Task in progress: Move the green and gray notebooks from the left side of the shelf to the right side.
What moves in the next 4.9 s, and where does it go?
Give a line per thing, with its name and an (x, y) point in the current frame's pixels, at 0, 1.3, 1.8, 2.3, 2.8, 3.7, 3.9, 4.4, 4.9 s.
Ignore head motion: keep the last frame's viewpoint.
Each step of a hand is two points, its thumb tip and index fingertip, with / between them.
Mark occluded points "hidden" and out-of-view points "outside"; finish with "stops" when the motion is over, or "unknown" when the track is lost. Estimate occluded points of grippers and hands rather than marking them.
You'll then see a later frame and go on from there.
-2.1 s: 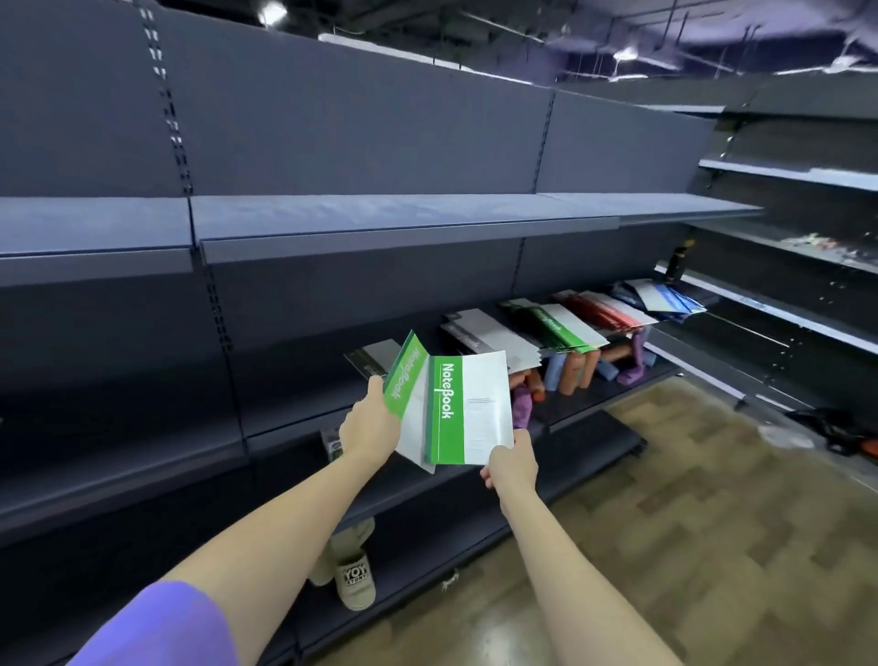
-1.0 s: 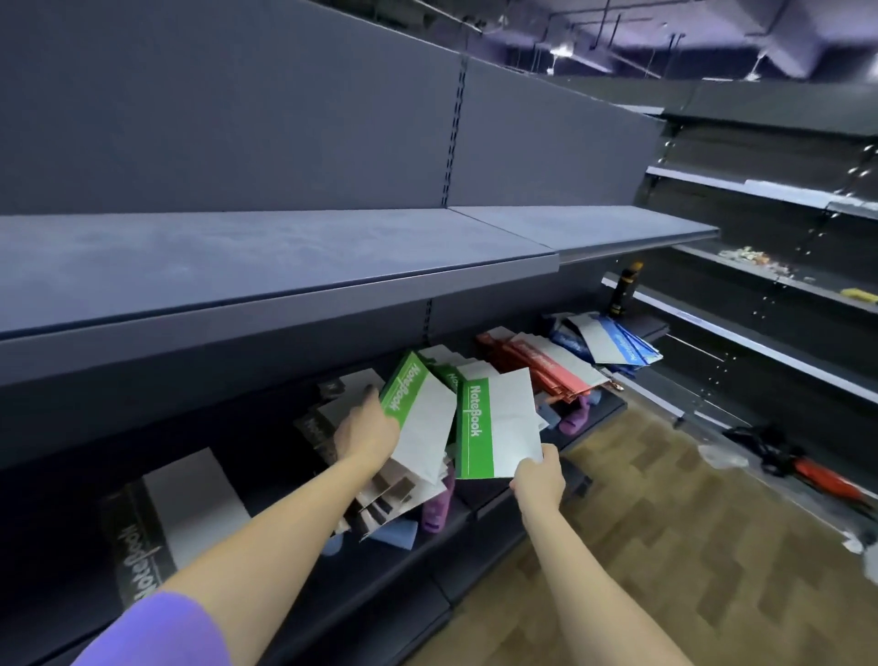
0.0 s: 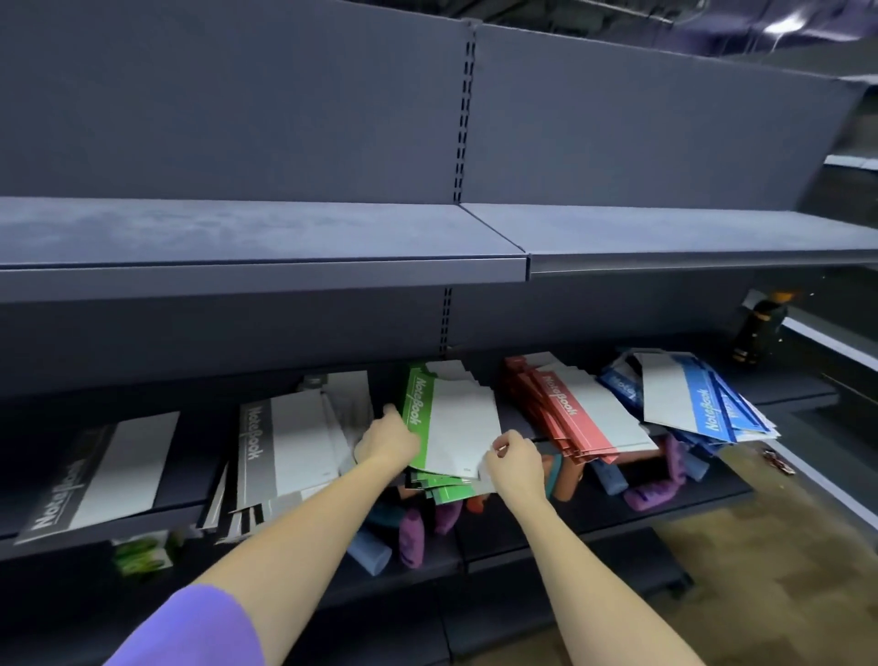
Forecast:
left hand: (404, 434)/(390, 415) (67, 528)/(67, 507) outside outside outside outside outside outside outside
right hand: (494, 452)/(495, 448) (132, 541)/(160, 496) outside outside outside outside outside outside outside

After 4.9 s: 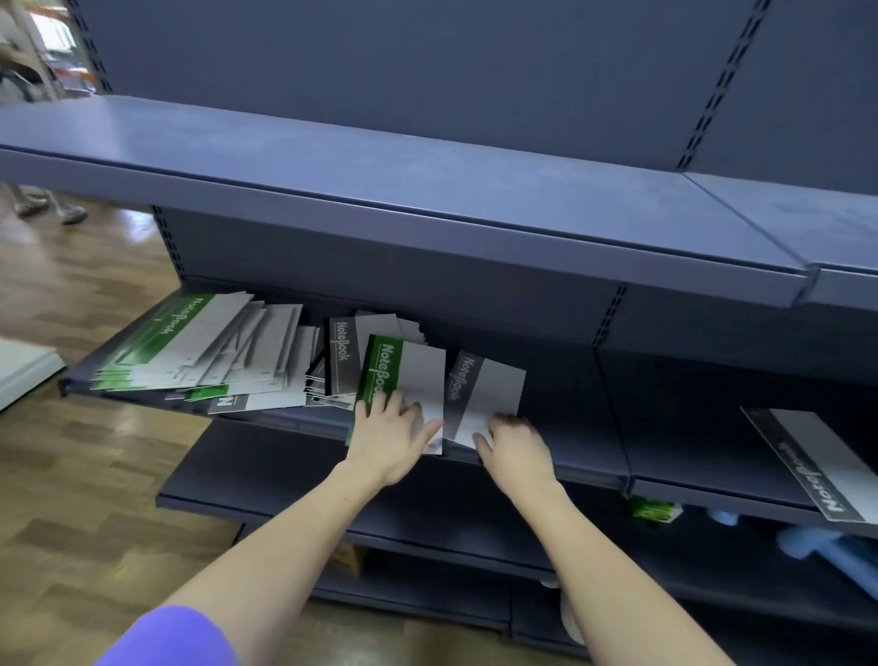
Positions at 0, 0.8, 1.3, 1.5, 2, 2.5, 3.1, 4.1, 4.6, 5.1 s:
green and white notebook: (401, 391) (429, 395) (446, 413) (463, 415) (570, 450) (839, 574) outside outside outside outside
gray and white notebook: (484, 398) (495, 427) (507, 430) (526, 438) (671, 511) outside outside outside outside outside
left hand: (435, 421)/(415, 406) (410, 429)/(402, 414) (409, 428)/(405, 390) (420, 427)/(428, 381) (529, 450)/(538, 420) (792, 564)/(812, 545) outside outside outside outside
right hand: (479, 432)/(496, 437) (506, 457)/(524, 444) (525, 463)/(538, 455) (556, 475)/(556, 459) (716, 595)/(709, 579) outside outside outside outside outside

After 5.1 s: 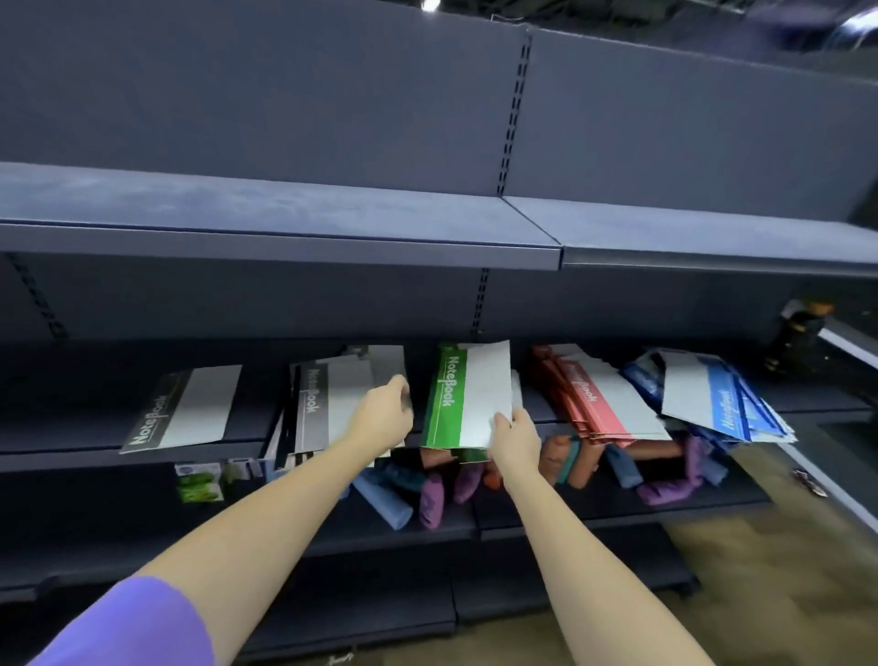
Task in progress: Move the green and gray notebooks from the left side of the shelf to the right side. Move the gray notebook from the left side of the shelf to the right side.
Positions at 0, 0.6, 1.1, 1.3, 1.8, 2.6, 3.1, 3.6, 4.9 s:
green and white notebook: (469, 395) (483, 407) stops
left hand: (396, 407)/(403, 393) (442, 412)/(436, 396) (354, 428)/(344, 404) (271, 445)/(264, 425) (22, 522)/(18, 493) outside outside outside outside
right hand: (501, 419)/(499, 430) (520, 419)/(523, 416) (399, 438)/(397, 418) (321, 442)/(323, 414) (81, 523)/(97, 478) outside outside outside outside

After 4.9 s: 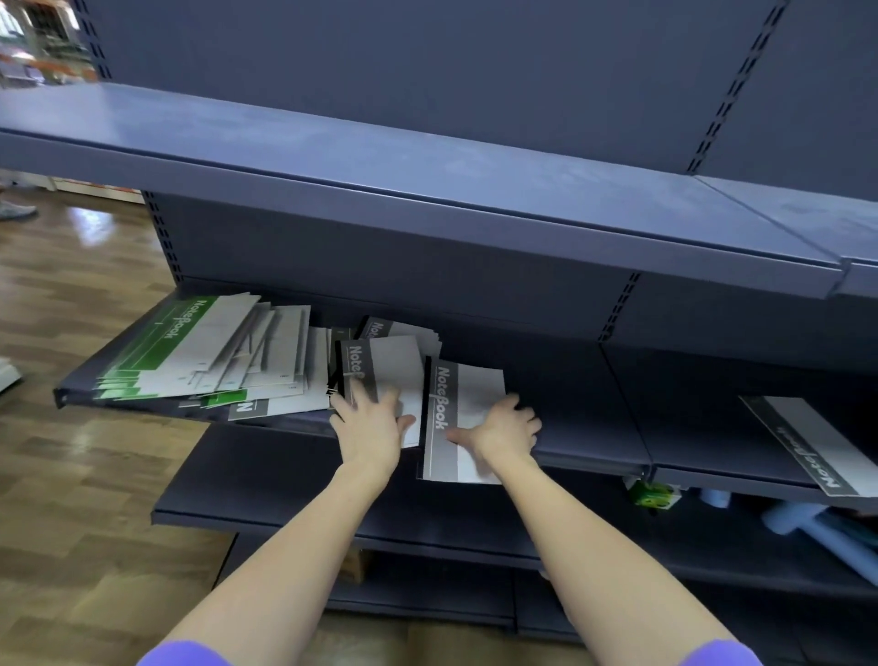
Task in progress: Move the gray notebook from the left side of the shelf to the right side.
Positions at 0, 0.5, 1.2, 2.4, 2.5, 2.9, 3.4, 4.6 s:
gray and white notebook: (464, 422) (478, 450) (600, 470) outside outside outside outside hidden
gray and white notebook: (383, 387) (417, 417) (562, 450) outside outside outside outside outside
left hand: (407, 413)/(390, 395) (408, 439)/(380, 384) (529, 454)/(514, 410) outside outside outside outside outside
right hand: (442, 432)/(512, 405) (519, 439)/(518, 433) (663, 468)/(661, 463) outside outside outside outside outside

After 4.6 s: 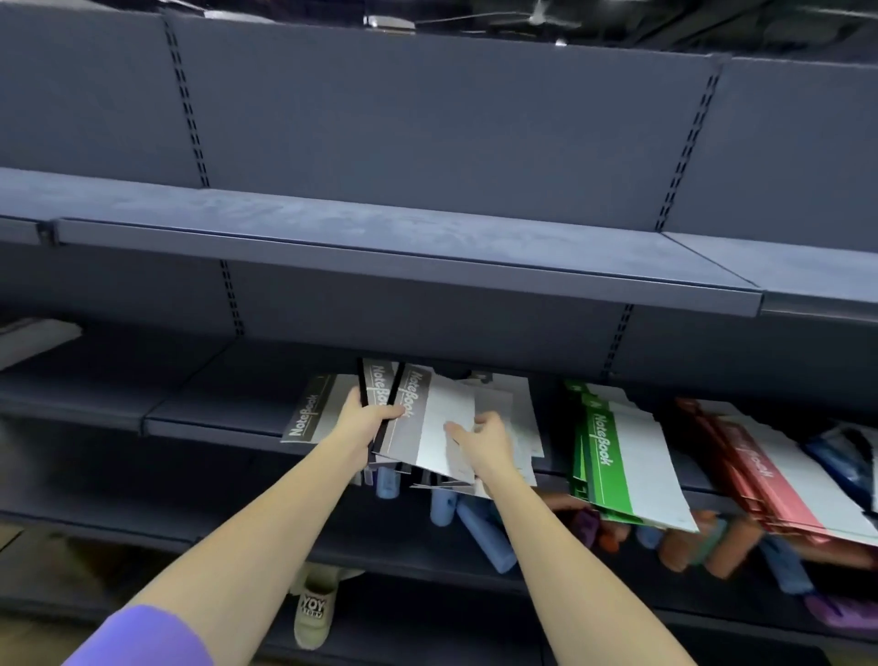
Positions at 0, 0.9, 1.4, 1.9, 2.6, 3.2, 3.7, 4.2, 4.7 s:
gray and white notebook: (429, 423) (430, 419) (469, 442) (483, 436) stops
gray and white notebook: (10, 347) (10, 347) (10, 347) (10, 347) (10, 347) (10, 347) (10, 347) (21, 346) (26, 355)
left hand: (412, 404)/(368, 384) (419, 410)/(407, 394) (408, 426)/(405, 409) (330, 419)/(332, 409) outside outside outside outside outside
right hand: (448, 422)/(471, 420) (478, 416)/(485, 415) (510, 441)/(506, 435) (407, 433)/(406, 425) (69, 469)/(73, 463) outside outside outside outside/(49, 357)

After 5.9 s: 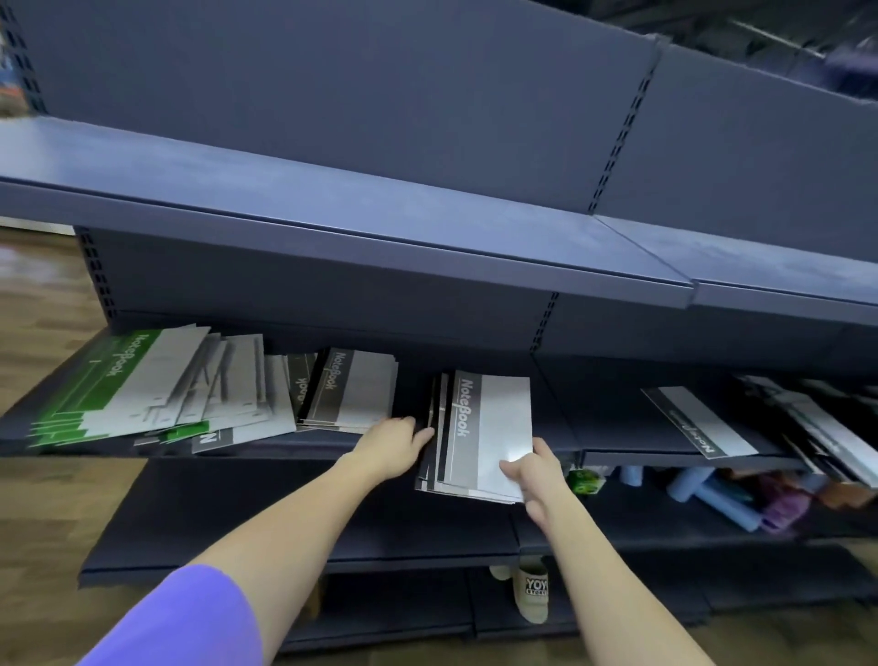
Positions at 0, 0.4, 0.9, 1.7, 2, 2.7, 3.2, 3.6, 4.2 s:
gray and white notebook: (488, 434) (581, 472) (718, 502) (827, 465) (828, 442) (830, 432) hidden hidden hidden
gray and white notebook: hidden hidden hidden (799, 441) (801, 427) (823, 422) (843, 424) (852, 440) (873, 430)
bunch of gray and white notebooks: (435, 434) (547, 466) (684, 484) (782, 432) (786, 419) (804, 411) (807, 406) (806, 418) (827, 423)
left hand: (428, 427)/(409, 443) (552, 462)/(537, 464) (686, 484)/(674, 487) (778, 419)/(767, 420) (792, 408)/(762, 389) (813, 405)/(780, 387) (832, 403)/(784, 388) (804, 403)/(770, 388) (828, 406)/(784, 392)
right hand: (506, 478)/(508, 451) (605, 519)/(602, 494) (744, 549)/(747, 534) (863, 502)/(876, 491) (874, 483)/outside outside (850, 434)/(861, 439) (876, 449)/(876, 440) (870, 424)/(861, 440)

